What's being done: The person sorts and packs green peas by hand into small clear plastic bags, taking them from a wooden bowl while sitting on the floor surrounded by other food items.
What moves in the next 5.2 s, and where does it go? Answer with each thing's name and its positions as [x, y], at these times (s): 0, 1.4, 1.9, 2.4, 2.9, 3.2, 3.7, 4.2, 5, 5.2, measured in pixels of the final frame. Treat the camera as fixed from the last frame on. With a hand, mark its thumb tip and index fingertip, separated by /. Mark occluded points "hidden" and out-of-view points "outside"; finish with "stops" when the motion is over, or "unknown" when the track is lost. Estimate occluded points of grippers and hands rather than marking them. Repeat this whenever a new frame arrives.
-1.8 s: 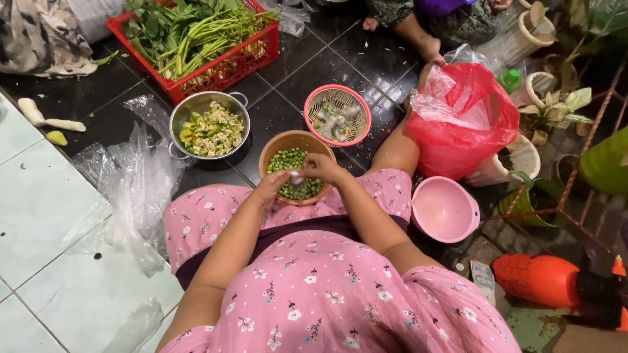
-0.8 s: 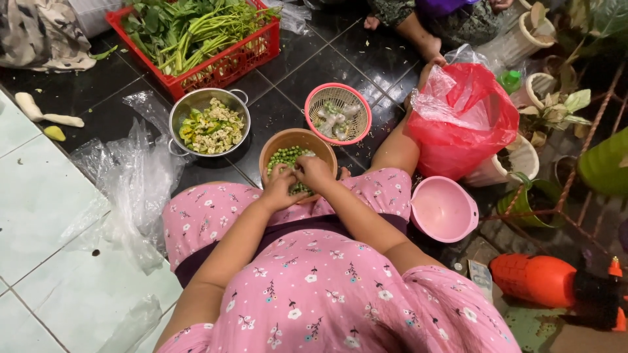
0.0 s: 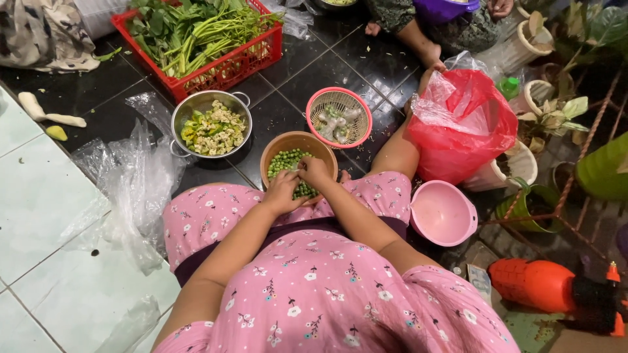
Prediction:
small clear plastic bag of peas: [300, 184] [297, 185] [296, 189] [340, 125] [336, 132] stops
long clear plastic bag: hidden hidden hidden hidden hidden hidden hidden [125, 148] [234, 123] [246, 132]
left hand: [309, 200]/[300, 186] [308, 198]/[302, 173] [309, 200]/[304, 175] [285, 179]/[283, 177] [265, 171]/[265, 170] [175, 171]/[162, 171] [140, 194]/[140, 197] [136, 193]/[120, 187] [251, 161]/[254, 151] [258, 165]/[263, 153]
right hand: [296, 172]/[299, 169] [291, 190]/[293, 162] [294, 182]/[292, 174] [339, 131]/[361, 128] [289, 197]/[298, 177] [288, 196]/[297, 175] [293, 195]/[298, 178] [294, 193]/[298, 177] [289, 186]/[286, 163] [285, 186]/[281, 181]

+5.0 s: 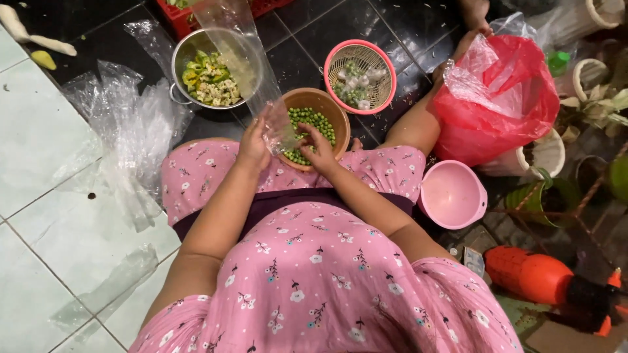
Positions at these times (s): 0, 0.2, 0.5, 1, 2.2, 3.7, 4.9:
long clear plastic bag: [245, 69] [258, 81] [282, 94] [291, 107] [301, 118] [297, 130] [308, 123]
left hand: [261, 115]/[265, 104] [268, 120]/[274, 107] [310, 153]/[286, 125] [297, 142]/[296, 141] [305, 153]/[291, 134] [295, 144]/[296, 131] [316, 135]/[315, 119]
right hand: [299, 147]/[299, 122] [295, 147]/[291, 141] [306, 138]/[306, 145] [303, 144]/[316, 126] [312, 134]/[311, 136] [288, 153]/[289, 136] [355, 85]/[347, 87]

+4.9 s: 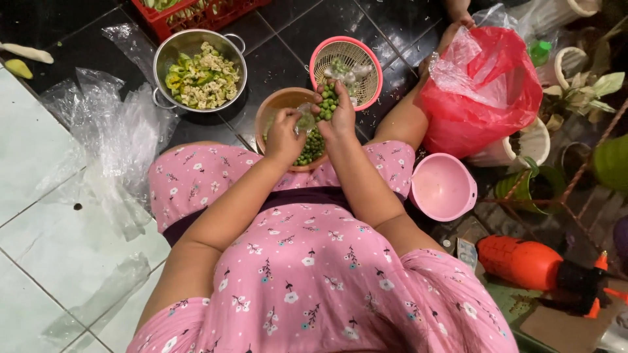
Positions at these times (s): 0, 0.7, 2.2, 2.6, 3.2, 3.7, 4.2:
long clear plastic bag: [294, 122] [291, 128] [275, 105] [276, 109] [298, 112] stops
handful of green peas: hidden hidden hidden [301, 138] [323, 89] hidden hidden
left hand: [304, 133]/[302, 117] [318, 135]/[315, 114] [275, 113]/[268, 92] [273, 115]/[267, 94] [297, 123]/[296, 103] [298, 124]/[294, 101] [292, 122]/[290, 103]
right hand: [341, 80]/[333, 83] [349, 93]/[341, 97] [274, 152]/[278, 140] [298, 125]/[297, 125] [330, 72]/[333, 70] [340, 85]/[320, 98] [302, 105]/[305, 91]

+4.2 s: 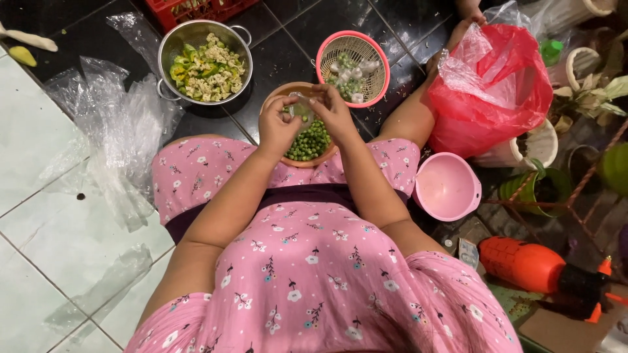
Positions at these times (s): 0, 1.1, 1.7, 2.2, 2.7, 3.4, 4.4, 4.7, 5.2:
long clear plastic bag: [300, 111] [296, 115] [292, 119] [291, 113] [289, 111] [302, 143] [301, 135] [305, 131] [279, 116]
left hand: [298, 119]/[297, 99] [290, 102]/[283, 104] [273, 88]/[273, 81] [279, 87]/[278, 75] [303, 119]/[287, 83] [316, 163]/[313, 161] [290, 145]/[292, 144] [290, 143]/[288, 142] [284, 92]/[279, 93]
right hand: [308, 101]/[312, 88] [304, 107]/[302, 87] [305, 99]/[309, 98] [291, 130]/[309, 70] [276, 95]/[268, 89] [311, 109]/[303, 111] [338, 131]/[332, 122] [339, 127]/[349, 123] [271, 127]/[268, 132]

